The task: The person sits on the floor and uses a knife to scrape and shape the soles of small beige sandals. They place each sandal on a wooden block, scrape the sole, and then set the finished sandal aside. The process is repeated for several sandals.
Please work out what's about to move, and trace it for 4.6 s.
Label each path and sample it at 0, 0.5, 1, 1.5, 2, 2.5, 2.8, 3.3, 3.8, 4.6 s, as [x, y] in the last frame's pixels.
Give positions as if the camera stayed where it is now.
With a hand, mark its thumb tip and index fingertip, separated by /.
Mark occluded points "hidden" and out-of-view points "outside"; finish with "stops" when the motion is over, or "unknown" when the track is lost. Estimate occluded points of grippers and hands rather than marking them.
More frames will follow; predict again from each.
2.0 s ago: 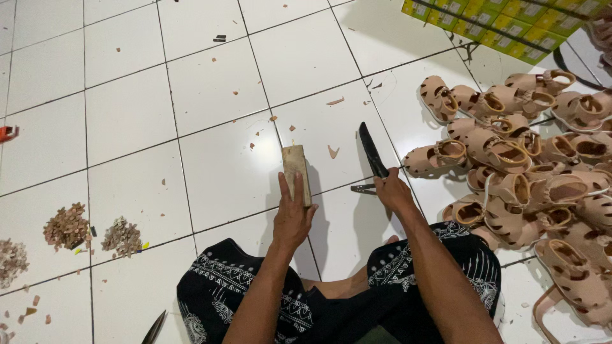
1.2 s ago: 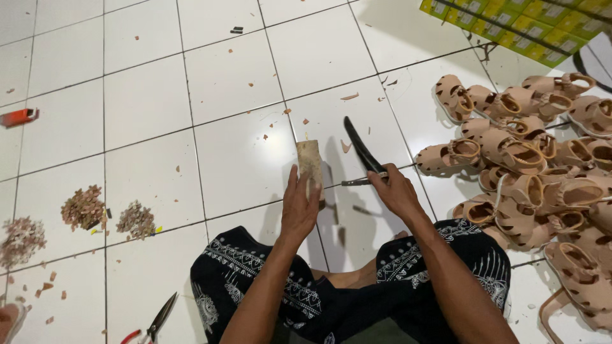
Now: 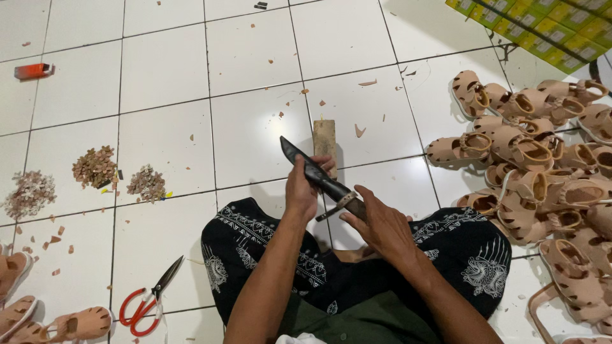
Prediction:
black-handled knife: [352, 203] [402, 189] [390, 153] [362, 166] [355, 182] [354, 133] [364, 179] [341, 143] [355, 180] [350, 165]
black knife sheath: [312, 170] [286, 162] [353, 196] [330, 150] stops
left hand: [296, 158]/[319, 159] [289, 158]/[294, 166] [342, 221]/[336, 224] [327, 167]/[315, 171] [324, 170]/[319, 185] stops
right hand: [343, 218]/[357, 188] [400, 223]/[404, 223] [362, 184]/[372, 181] [372, 178]/[368, 186] [366, 190]/[357, 199] [355, 147]/[362, 145] [369, 197]/[377, 187] [348, 157]/[356, 149] [365, 190]/[361, 197] [355, 176]/[356, 181]

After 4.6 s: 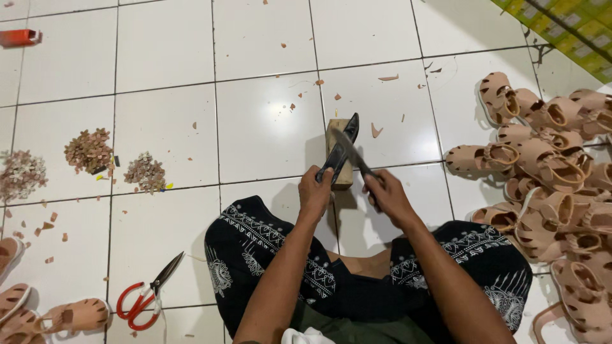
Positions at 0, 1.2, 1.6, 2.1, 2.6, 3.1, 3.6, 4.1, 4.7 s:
black-handled knife: [361, 164] [376, 131] [368, 137] [339, 145] [341, 180] [331, 176] [310, 152] [332, 170] [340, 154]
black knife sheath: [339, 150] [340, 146] [336, 159] [301, 173] [294, 168] [296, 167] [295, 168] [294, 168] [296, 162]
left hand: [331, 168]/[325, 182] [336, 170]/[330, 181] [333, 171]/[331, 184] [308, 182]/[307, 194] [303, 180]/[299, 188] [302, 181]/[297, 185] [303, 179]/[299, 187] [303, 181]/[300, 185] [308, 166]/[303, 172]
right hand: [366, 177]/[365, 181] [353, 149]/[358, 155] [347, 158]/[352, 161] [319, 168]/[323, 169] [354, 185]/[347, 201] [343, 189]/[341, 171] [323, 166]/[324, 150] [341, 174]/[337, 186] [356, 175]/[352, 153]

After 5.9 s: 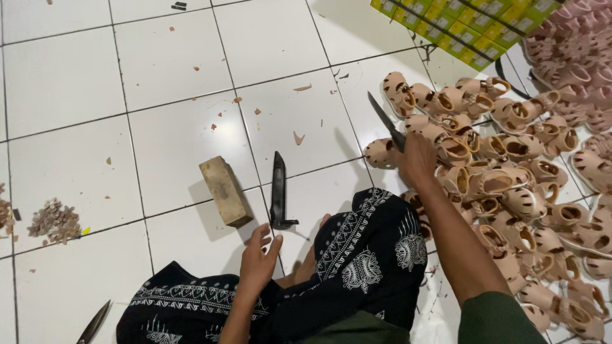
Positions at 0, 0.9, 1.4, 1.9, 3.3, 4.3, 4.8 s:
black-handled knife: [393, 131] [293, 174] [280, 172] [282, 171] [276, 173] [275, 200] [272, 201]
small beige sandal: [392, 154] [251, 231] [244, 228] [242, 219] [247, 221] [254, 227] [243, 229]
left hand: [280, 238]/[268, 227] [234, 220]/[241, 200] [235, 213]/[241, 192] [264, 220]/[256, 213] [263, 222]/[259, 225] [250, 203]/[244, 204] [232, 215]/[232, 219]
right hand: [390, 150]/[404, 150] [279, 213]/[292, 212] [261, 207]/[279, 204] [262, 206]/[279, 202] [265, 212]/[277, 208] [266, 218]/[272, 221] [262, 219]/[267, 220]

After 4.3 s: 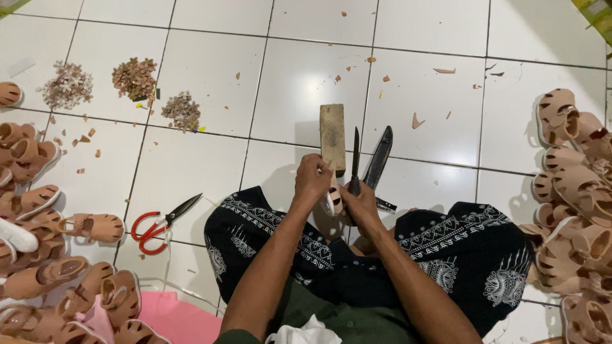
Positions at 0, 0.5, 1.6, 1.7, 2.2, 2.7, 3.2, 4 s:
black-handled knife: [355, 175] [354, 175] [364, 178] [363, 181] [362, 182] [361, 183] [363, 183] [366, 181]
small beige sandal: [332, 191] [322, 190] [324, 178] stops
left hand: [331, 167]/[325, 166] [311, 171]/[310, 174] [330, 162]/[316, 146] [331, 161]/[317, 148] [329, 162]/[309, 137] [329, 162]/[315, 144] [330, 164]/[315, 141] [332, 169]/[314, 140]
right hand: [339, 187]/[343, 193] [337, 187]/[341, 190] [373, 184]/[374, 200] [373, 189]/[372, 203] [369, 190]/[369, 197] [365, 192]/[372, 195] [367, 193]/[375, 193] [368, 191]/[380, 184]

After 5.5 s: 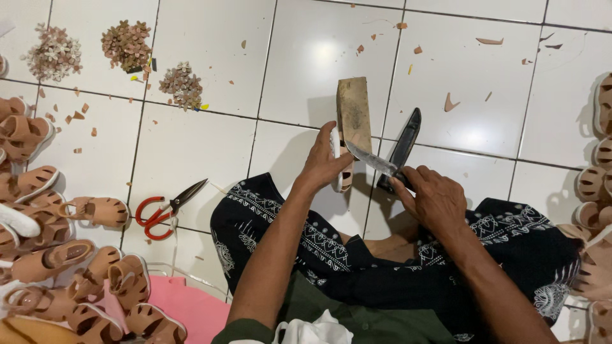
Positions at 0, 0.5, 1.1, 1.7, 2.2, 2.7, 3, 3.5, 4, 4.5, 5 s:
black-handled knife: [390, 169] [391, 169] [391, 167] [390, 166] [386, 157] [387, 166] [387, 164] [389, 163] [386, 160] [381, 155] [383, 151]
right hand: [392, 182]/[405, 172] [392, 181]/[404, 172] [391, 179]/[404, 169] [390, 178]/[402, 169] [388, 167]/[401, 158] [389, 178]/[401, 169] [387, 174]/[400, 165] [392, 175]/[404, 166] [387, 170]/[399, 160] [383, 165]/[394, 157] [388, 158]/[397, 165]

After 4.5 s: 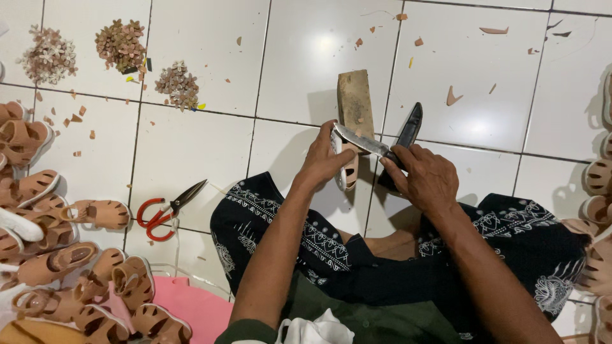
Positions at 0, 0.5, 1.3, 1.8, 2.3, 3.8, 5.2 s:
black-handled knife: [382, 151] [384, 147] [405, 159] [399, 154] [406, 153] [398, 160] [570, 105]
small beige sandal: [345, 159] [345, 158] [346, 152] [345, 153] [346, 153] [324, 132] [302, 51]
left hand: [352, 155]/[335, 122] [350, 153]/[331, 122] [354, 146]/[331, 117] [356, 147]/[332, 117] [354, 149]/[328, 123] [320, 131]/[325, 125] [366, 158]/[336, 119]
right hand: [385, 161]/[396, 152] [390, 154]/[399, 161] [414, 168]/[423, 171] [406, 161]/[414, 165] [416, 165]/[424, 170] [391, 180]/[392, 177] [544, 123]/[559, 124]

